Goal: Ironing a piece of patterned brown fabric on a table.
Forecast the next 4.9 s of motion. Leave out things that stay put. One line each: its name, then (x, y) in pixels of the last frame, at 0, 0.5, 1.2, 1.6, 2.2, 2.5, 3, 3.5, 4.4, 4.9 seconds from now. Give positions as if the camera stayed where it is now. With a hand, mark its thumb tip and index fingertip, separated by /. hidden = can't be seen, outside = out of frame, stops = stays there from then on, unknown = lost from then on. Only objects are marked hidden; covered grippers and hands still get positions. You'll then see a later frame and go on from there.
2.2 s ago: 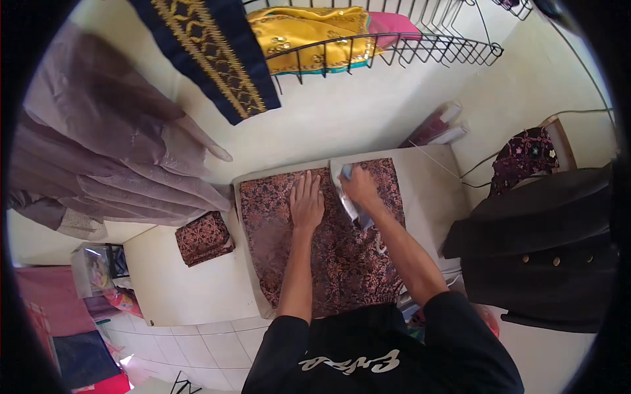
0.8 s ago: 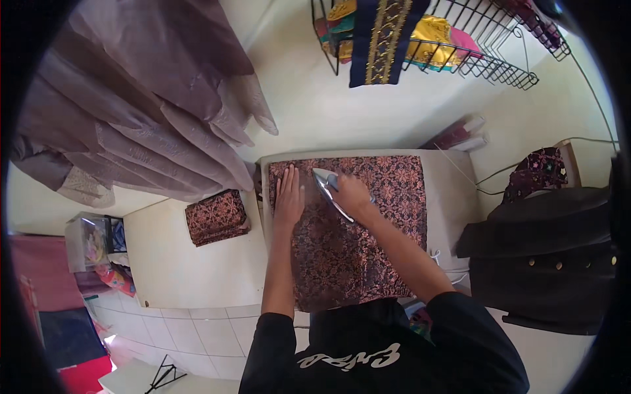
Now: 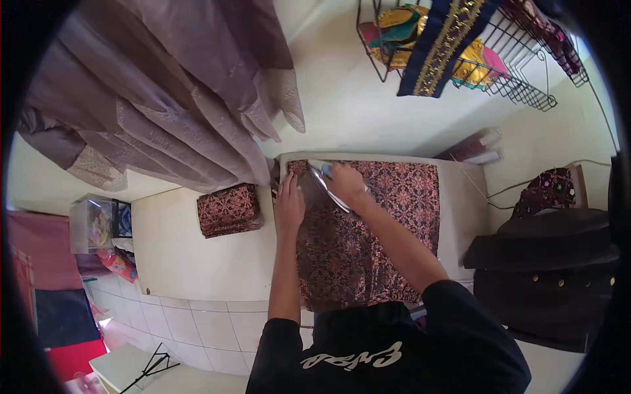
blue and silver clothes iron: (335, 187) (325, 191) (303, 194) (302, 193) (301, 197) (328, 192) (351, 194) (363, 196) (395, 203) (417, 198)
left hand: (299, 188)/(293, 174) (292, 184)/(291, 172) (286, 180)/(285, 173) (278, 174)/(278, 166) (285, 188)/(286, 173) (294, 190)/(295, 172) (309, 188)/(308, 168) (339, 188)/(332, 168) unknown
right hand: (322, 176)/(336, 172) (312, 176)/(323, 170) (294, 174)/(307, 177) (295, 182)/(304, 178) (293, 185)/(303, 180) (319, 173)/(331, 175) (343, 179)/(355, 181) (357, 180)/(367, 183) (396, 191)/(404, 193) (418, 181)/(425, 184)

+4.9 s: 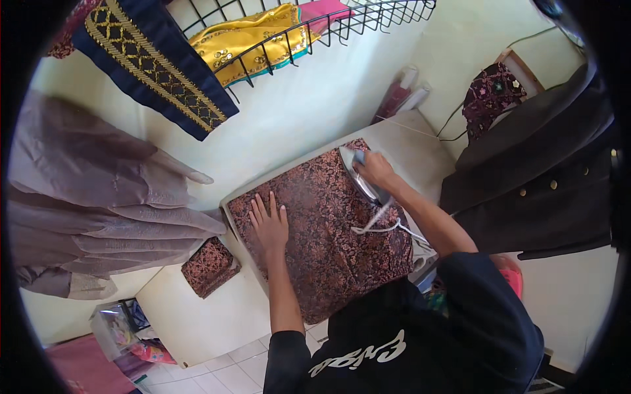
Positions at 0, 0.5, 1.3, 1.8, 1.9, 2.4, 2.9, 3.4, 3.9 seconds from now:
blue and silver clothes iron: (364, 175) (362, 181) (354, 151) (343, 153) (339, 153) (328, 156) (304, 166) (296, 170) (290, 174)
right hand: (356, 160)/(366, 158) (355, 167)/(363, 161) (335, 153)/(347, 141) (327, 160)/(340, 145) (321, 160)/(334, 145) (308, 166)/(321, 151) (283, 174)/(297, 157) (276, 179)/(290, 161) (269, 181)/(283, 163)

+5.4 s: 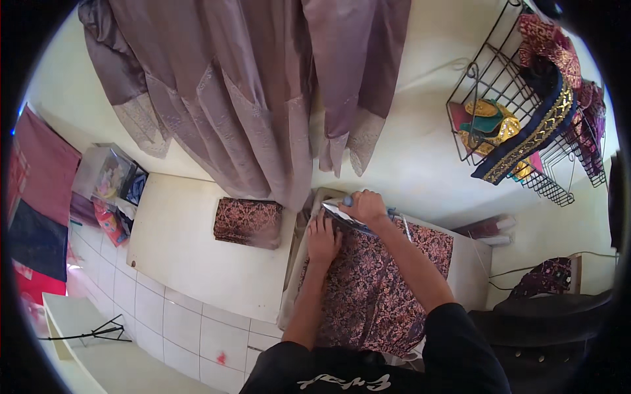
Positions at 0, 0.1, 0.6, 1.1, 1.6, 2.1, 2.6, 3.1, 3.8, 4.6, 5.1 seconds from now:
blue and silver clothes iron: (357, 216) (356, 212) (353, 219) (345, 225) (333, 231) (327, 237) (329, 240) (340, 246) (378, 260) (403, 264) (412, 272)
left hand: (337, 231)/(329, 218) (335, 231)/(328, 218) (327, 229)/(324, 219) (321, 231)/(318, 220) (315, 236)/(315, 226) (307, 236)/(305, 234) (302, 229)/(297, 221) (325, 239)/(325, 219) (366, 240)/(369, 223) stops
right hand: (339, 206)/(358, 200) (339, 203)/(358, 199) (335, 204)/(355, 204) (330, 207)/(349, 209) (318, 216)/(331, 215) (310, 220)/(323, 221) (310, 226)/(320, 227) (332, 228)/(339, 231) (371, 240)/(379, 245) (409, 240)/(416, 247) (413, 254)/(423, 260)

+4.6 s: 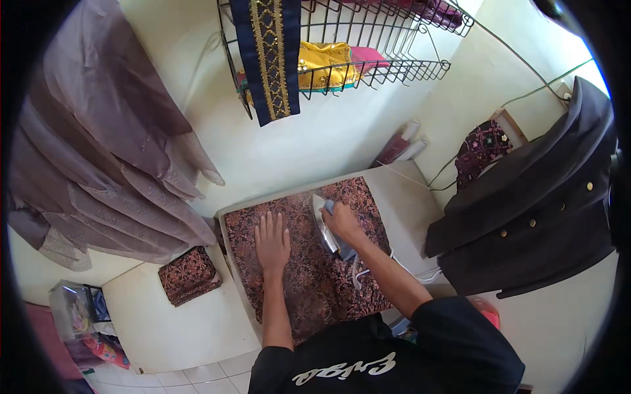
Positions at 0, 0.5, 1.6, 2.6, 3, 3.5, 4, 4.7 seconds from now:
blue and silver clothes iron: (332, 229) (347, 230) (374, 206) (359, 212) (399, 203) (422, 205) stops
left hand: (286, 227)/(279, 211) (285, 229)/(277, 214) (287, 229)/(282, 212) (312, 231)/(310, 213) (278, 243)/(272, 226) (258, 257)/(242, 244) (246, 270)/(231, 261) (247, 269)/(237, 266)
right hand: (322, 205)/(335, 207) (335, 214)/(350, 213) (365, 191)/(380, 191) (353, 217)/(360, 207) (396, 195)/(406, 194) (436, 199)/(433, 203) (437, 211)/(439, 212) (391, 254)/(392, 244)

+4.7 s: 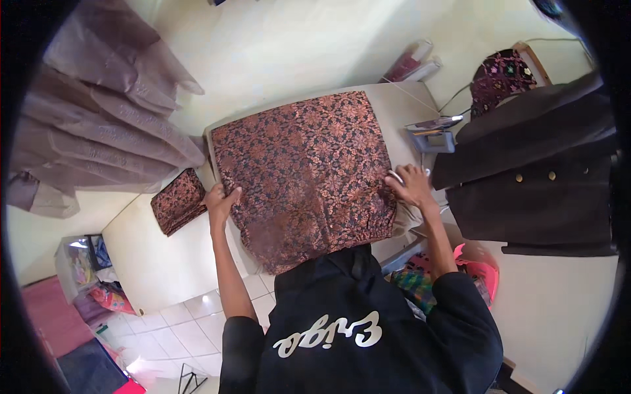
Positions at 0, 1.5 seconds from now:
left hand: (238, 188)/(228, 186) (219, 170)/(211, 168)
right hand: (395, 180)/(397, 168) (397, 146)/(399, 140)

